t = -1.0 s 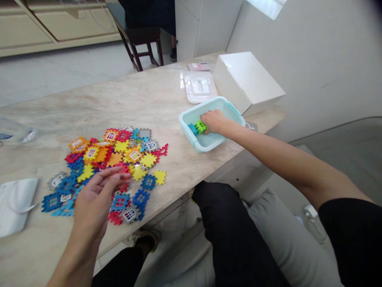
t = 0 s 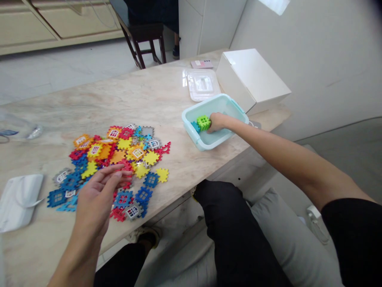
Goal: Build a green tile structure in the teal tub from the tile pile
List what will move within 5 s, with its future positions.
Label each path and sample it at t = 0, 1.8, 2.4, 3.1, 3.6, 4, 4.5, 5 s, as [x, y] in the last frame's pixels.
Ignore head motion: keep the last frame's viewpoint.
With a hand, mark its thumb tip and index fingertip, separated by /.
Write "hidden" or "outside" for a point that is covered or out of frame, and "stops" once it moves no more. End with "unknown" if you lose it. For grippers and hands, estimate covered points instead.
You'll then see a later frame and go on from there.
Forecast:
left hand: [125, 172]/[121, 168] [93, 182]/[96, 175] outside outside/[2, 217] outside/[7, 213] [29, 211]/[43, 198] [41, 209]/[53, 198] outside
right hand: [208, 135]/[211, 125] [202, 123]/[216, 118] [128, 155]/[139, 153] [146, 163]/[153, 161] [151, 161]/[157, 157] [158, 160]/[153, 156] [156, 154]/[152, 149] [150, 145]/[147, 137]

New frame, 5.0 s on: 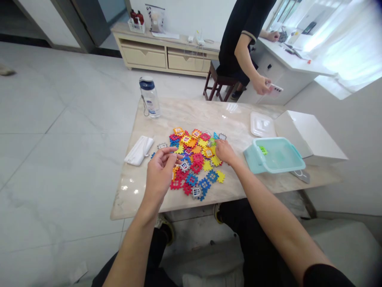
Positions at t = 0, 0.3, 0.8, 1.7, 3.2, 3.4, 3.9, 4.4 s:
green square tile: [213, 141] [212, 142] [214, 143] [193, 156] [149, 153] [148, 153] [147, 154] [172, 157]
green square tile: hidden hidden hidden hidden hidden hidden [193, 136] [200, 142]
left hand: [178, 153]/[177, 150] [172, 154]/[172, 152] [175, 155]/[174, 152] [187, 149]/[189, 156] [150, 152]/[148, 151] [147, 152]/[147, 151] [146, 153]/[147, 152] [174, 156]/[172, 155]
right hand: [218, 148]/[214, 142] [213, 144]/[211, 138] [215, 146]/[215, 138] [201, 159]/[195, 160] [186, 137]/[192, 136] [183, 140]/[192, 137] [192, 143]/[198, 134] [202, 147]/[204, 147]

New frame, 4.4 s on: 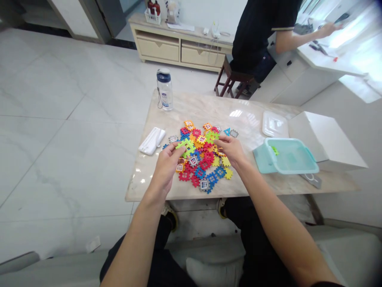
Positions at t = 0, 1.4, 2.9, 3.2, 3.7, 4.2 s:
green square tile: [186, 147] [202, 150] [205, 152] [205, 152] [205, 149] [204, 148]
green square tile: [211, 136] [206, 158] [206, 157] [207, 157] [208, 149] [207, 149]
left hand: [189, 147]/[185, 146] [206, 152]/[203, 148] [211, 158]/[207, 149] [210, 156]/[206, 149] [211, 155]/[205, 152] [203, 152]/[202, 152]
right hand: [213, 141]/[214, 141] [205, 148]/[203, 148] [202, 162]/[198, 143] [202, 162]/[198, 144] [207, 154]/[201, 139] [204, 156]/[201, 138]

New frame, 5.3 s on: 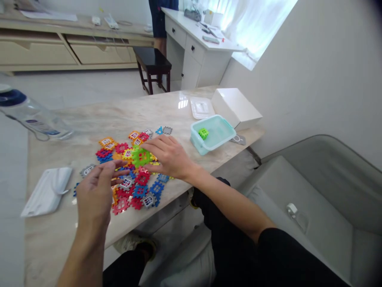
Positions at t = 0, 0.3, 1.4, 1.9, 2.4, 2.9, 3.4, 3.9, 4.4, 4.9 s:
green square tile: [140, 157] [215, 126] [255, 162] [235, 133] [207, 133] [204, 133] [205, 134] [207, 137] stops
green square tile: [142, 155] [216, 126] [255, 161] [235, 133] [208, 133] [205, 133] [205, 133] [208, 137] stops
left hand: [114, 163]/[120, 163] [124, 163]/[125, 161] outside outside outside outside outside outside outside outside
right hand: [145, 164]/[138, 150] [213, 134]/[214, 123] [255, 170]/[252, 154] [236, 139]/[233, 129] [211, 136]/[208, 131] [208, 135]/[205, 130] [208, 135]/[205, 131] [242, 149]/[235, 145] [224, 207]/[217, 194] [196, 195]/[195, 190]

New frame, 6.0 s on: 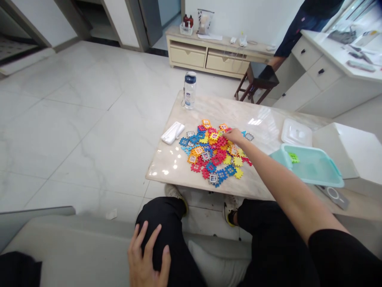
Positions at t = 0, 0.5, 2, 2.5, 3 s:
small green tile: hidden [231, 130] [313, 154] [297, 154] [292, 153]
left hand: [163, 245]/[159, 225] [166, 241]/[162, 220] [181, 234]/[168, 212] unknown
right hand: [225, 136]/[227, 139] [234, 131]/[234, 131] [317, 155]/[319, 154] [300, 151]/[304, 151] [296, 149]/[300, 149]

